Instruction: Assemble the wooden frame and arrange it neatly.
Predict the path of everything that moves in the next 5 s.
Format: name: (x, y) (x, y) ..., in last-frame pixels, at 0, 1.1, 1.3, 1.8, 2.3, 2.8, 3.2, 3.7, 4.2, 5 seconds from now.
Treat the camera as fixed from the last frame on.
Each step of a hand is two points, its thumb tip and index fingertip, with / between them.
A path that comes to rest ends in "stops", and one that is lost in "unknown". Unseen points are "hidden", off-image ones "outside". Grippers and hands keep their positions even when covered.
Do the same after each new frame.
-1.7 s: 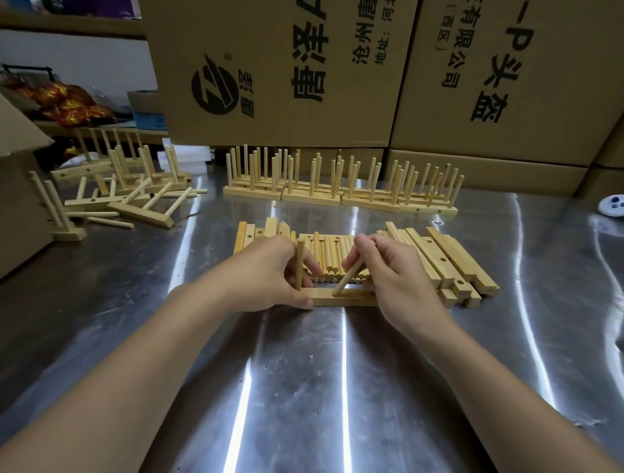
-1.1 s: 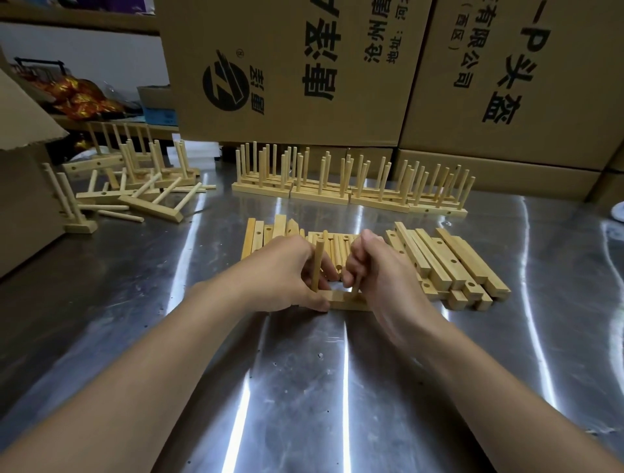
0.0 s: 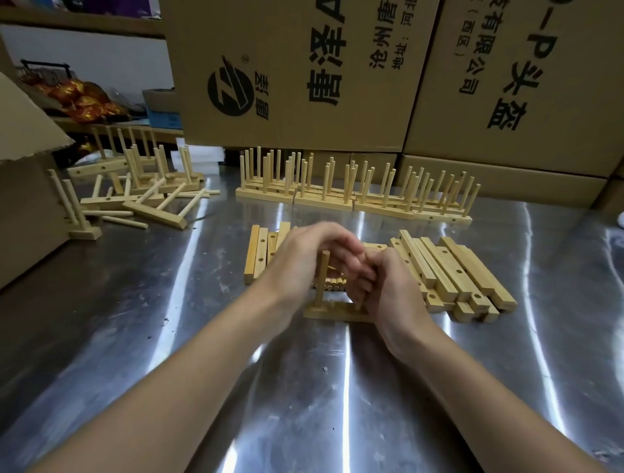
wooden base bar with upright peg: (345, 312) (348, 312) (336, 311) (319, 308) (320, 310) (328, 315) (328, 315) (328, 315) (326, 312) (337, 315)
wooden dowel: (362, 290) (351, 284) (339, 283) (322, 280) (323, 280) (325, 290) (325, 290) (325, 290) (327, 277) (341, 282)
wooden dowel: hidden hidden hidden (346, 258) (346, 257) (375, 230) (377, 222) (373, 240) (390, 279) (382, 291)
left hand: (339, 227)/(360, 254) (317, 244)/(327, 265) (303, 245)/(314, 261) (282, 245)/(294, 250) (280, 243)/(296, 249) (352, 250)/(341, 243) (351, 246)/(341, 238) (345, 248)/(346, 239) (343, 280)/(342, 261) (356, 284)/(349, 268)
right hand: (368, 259)/(370, 282) (415, 227)/(384, 242) (394, 245)/(378, 239) (337, 271)/(329, 253) (363, 237)/(357, 236) (410, 215)/(392, 209) (411, 214)/(396, 201) (405, 214)/(385, 205) (412, 238)/(410, 256) (385, 261)/(391, 280)

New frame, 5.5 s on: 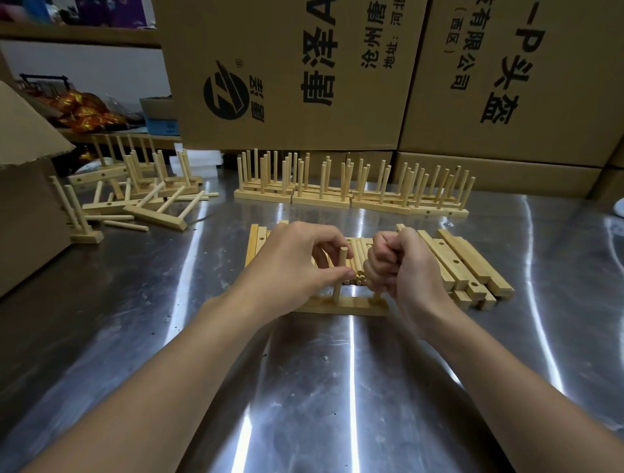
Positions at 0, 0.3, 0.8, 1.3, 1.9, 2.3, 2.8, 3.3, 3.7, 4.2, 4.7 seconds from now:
wooden base bar with upright peg: (337, 305) (337, 305) (337, 304) (334, 303) (334, 304) (337, 304) (337, 304) (316, 295) (313, 297) (313, 296) (318, 296)
wooden dowel: (339, 273) (339, 275) (338, 271) (337, 272) (339, 271) (342, 273) (342, 273) (317, 264) (317, 267) stops
wooden dowel: (378, 281) (378, 280) (373, 268) (393, 238) (400, 234) (394, 227) (394, 224) (375, 256) (365, 261) stops
left hand: (355, 276)/(347, 261) (354, 275)/(350, 261) (352, 271)/(345, 260) (351, 274)/(345, 262) (355, 274)/(348, 253) (379, 266)/(363, 250) (363, 242)/(356, 235) (318, 245)/(315, 210) (297, 296)/(304, 261) (282, 297)/(296, 278) (292, 299)/(303, 277)
right hand: (388, 243)/(393, 263) (377, 250)/(386, 270) (355, 262)/(360, 274) (389, 217)/(380, 239) (395, 211)/(384, 234) (391, 209)/(379, 229) (391, 216)/(388, 226) (376, 251)/(377, 246) (365, 260)/(368, 253) (359, 259)/(359, 250) (358, 261)/(364, 253)

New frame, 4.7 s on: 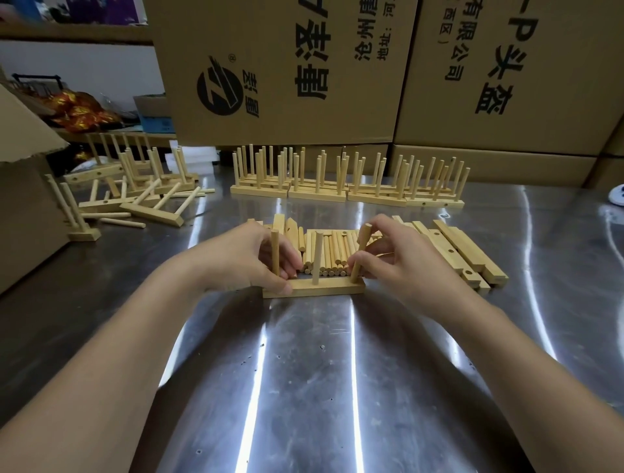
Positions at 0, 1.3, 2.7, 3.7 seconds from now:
wooden base bar with upright peg: (315, 288) (332, 293) stops
wooden dowel: (317, 257) (335, 264) stops
wooden dowel: (360, 253) (376, 262) stops
left hand: (288, 290)/(299, 269) (304, 294)/(313, 280) (295, 228)/(301, 254) (297, 232)/(298, 253)
right hand: (353, 252)/(359, 244) (376, 233)/(380, 254) (374, 232)/(379, 248) (420, 207)/(380, 236)

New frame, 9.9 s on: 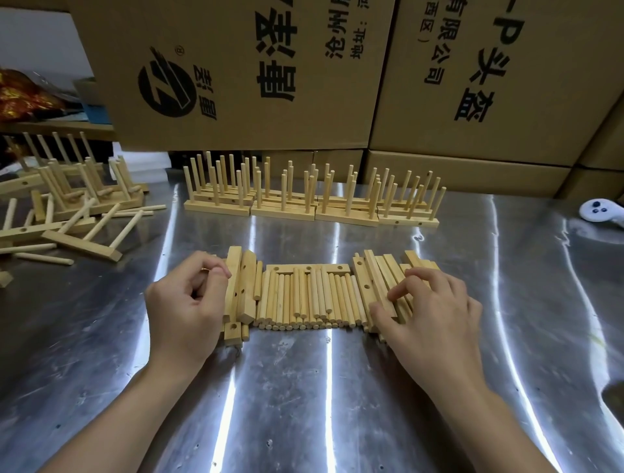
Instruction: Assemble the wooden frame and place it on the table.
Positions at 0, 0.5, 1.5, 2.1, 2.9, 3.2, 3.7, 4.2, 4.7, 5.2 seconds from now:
wooden bar with three holes: (406, 289) (408, 291) (310, 357) stops
left hand: (218, 270)/(231, 282) (217, 269)/(231, 282) (223, 273)/(235, 285) (198, 263)/(215, 269) (243, 278)/(252, 281) (260, 293)/(265, 275) (274, 307)/(277, 288) (258, 304)/(269, 275) (280, 303)/(288, 290) (278, 298)/(286, 296)
right hand: (375, 303)/(388, 303) (380, 308)/(397, 323) (335, 367)/(343, 354) (402, 268)/(392, 279) (410, 272)/(398, 307) (416, 273)/(411, 308) (411, 274)/(409, 309) (405, 276)/(404, 310) (352, 309)/(346, 298) (326, 333)/(322, 314)

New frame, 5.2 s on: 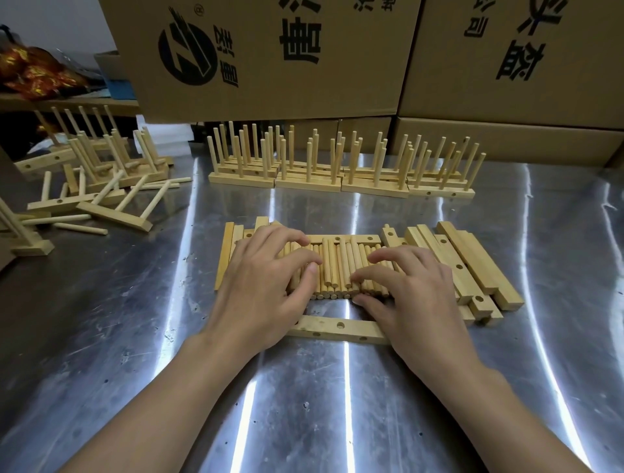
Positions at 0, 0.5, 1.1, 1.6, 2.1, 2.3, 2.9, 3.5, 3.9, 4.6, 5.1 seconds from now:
wooden bar with three holes: (340, 330) (340, 330) (340, 330) (340, 330) (341, 330) (341, 329) (365, 332) (360, 334) (364, 334) (358, 332) (341, 326)
wooden dowel: (366, 266) (368, 240) (368, 252) (367, 264) (379, 276) (377, 284) (341, 306) (333, 308) (335, 303) (316, 303) (296, 296)
left hand: (309, 266)/(317, 265) (316, 257)/(318, 232) (339, 265)/(336, 249) (351, 266)/(344, 255) (326, 310)/(329, 302) (320, 334)/(312, 319) (338, 347)/(333, 331) (336, 345)/(331, 329) (343, 325)/(337, 320) (317, 342)/(305, 332) (302, 334)/(290, 325)
right hand: (357, 303)/(354, 283) (407, 244)/(409, 235) (392, 255)/(379, 251) (380, 262)/(364, 264) (389, 257)/(374, 265) (380, 263)/(374, 276) (340, 292)/(335, 300) (331, 298)/(325, 303) (337, 292)/(339, 274) (394, 275)/(387, 262) (354, 297)/(348, 275)

